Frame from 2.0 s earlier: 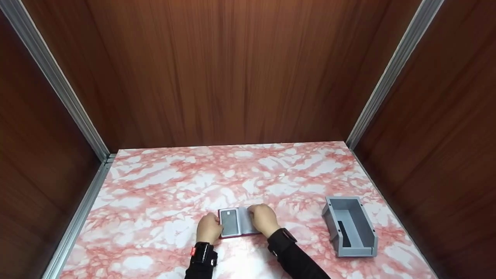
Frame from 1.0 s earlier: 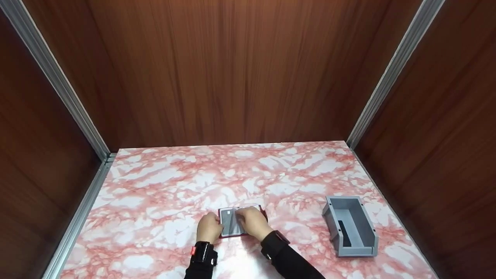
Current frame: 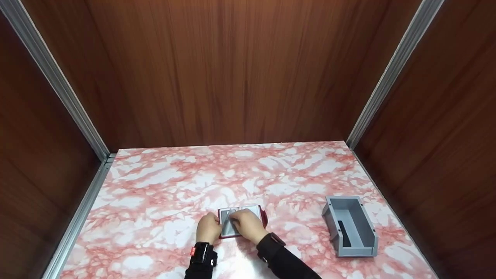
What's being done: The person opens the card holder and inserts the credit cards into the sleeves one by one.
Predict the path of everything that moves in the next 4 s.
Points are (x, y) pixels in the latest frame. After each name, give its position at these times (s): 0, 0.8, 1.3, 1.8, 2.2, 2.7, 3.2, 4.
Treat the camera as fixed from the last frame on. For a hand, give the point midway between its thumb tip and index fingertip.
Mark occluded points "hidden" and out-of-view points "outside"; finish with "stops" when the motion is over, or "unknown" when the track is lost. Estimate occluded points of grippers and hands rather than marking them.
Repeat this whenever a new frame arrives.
right hand: (237, 218) (237, 219) (236, 218) (238, 219) (238, 220) (237, 219) (237, 216) (252, 207)

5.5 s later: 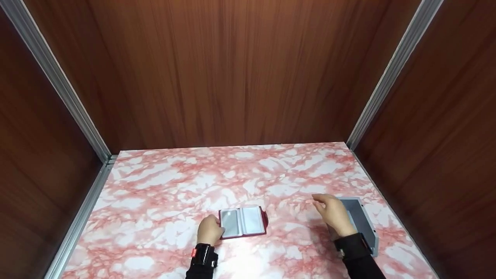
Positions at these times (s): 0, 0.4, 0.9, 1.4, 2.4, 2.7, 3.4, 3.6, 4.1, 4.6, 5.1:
right hand: (317, 197) (335, 198) (346, 207) (348, 214) (348, 222) (346, 222) (345, 222) (345, 221) stops

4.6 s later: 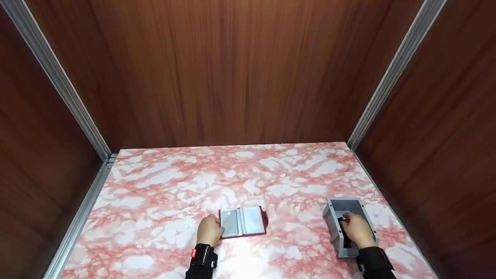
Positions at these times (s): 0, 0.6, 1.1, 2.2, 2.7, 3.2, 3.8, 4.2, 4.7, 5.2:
black credit card: (344, 232) (343, 230) (343, 229) (346, 223) (349, 218) (342, 212) (319, 211) (306, 213) (290, 214) (278, 212)
right hand: (347, 216) (346, 218) (346, 218) (356, 212) (359, 208) (352, 203) (329, 202) (315, 204) (299, 205) (288, 203)

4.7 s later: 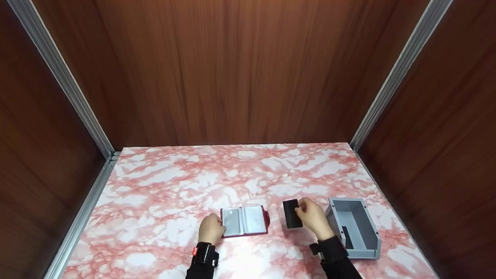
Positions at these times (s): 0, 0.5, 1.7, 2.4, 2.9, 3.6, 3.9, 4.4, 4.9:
black credit card: (292, 214) (280, 212) (260, 215) (251, 217) (247, 218) (247, 219) (246, 219) stops
right hand: (301, 205) (290, 203) (269, 206) (261, 209) (257, 210) (257, 211) (257, 212) stops

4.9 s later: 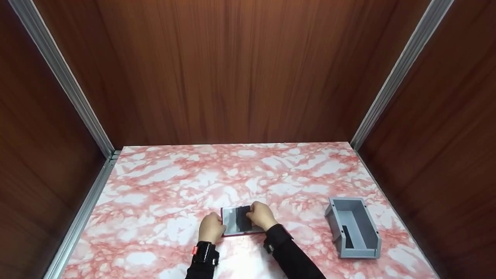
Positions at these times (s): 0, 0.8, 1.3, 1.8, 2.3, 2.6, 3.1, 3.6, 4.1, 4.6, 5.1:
black credit card: (243, 219) (236, 220) stops
right hand: (253, 211) (247, 211) (245, 212) (245, 211) (252, 204) (257, 202) (260, 203) (260, 203) (260, 205) (259, 206) (256, 208)

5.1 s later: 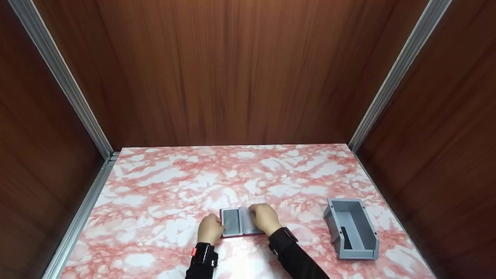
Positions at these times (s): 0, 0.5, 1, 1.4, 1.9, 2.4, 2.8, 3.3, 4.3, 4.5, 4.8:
right hand: (255, 209) (252, 210) (248, 211) (245, 212) (241, 215) stops

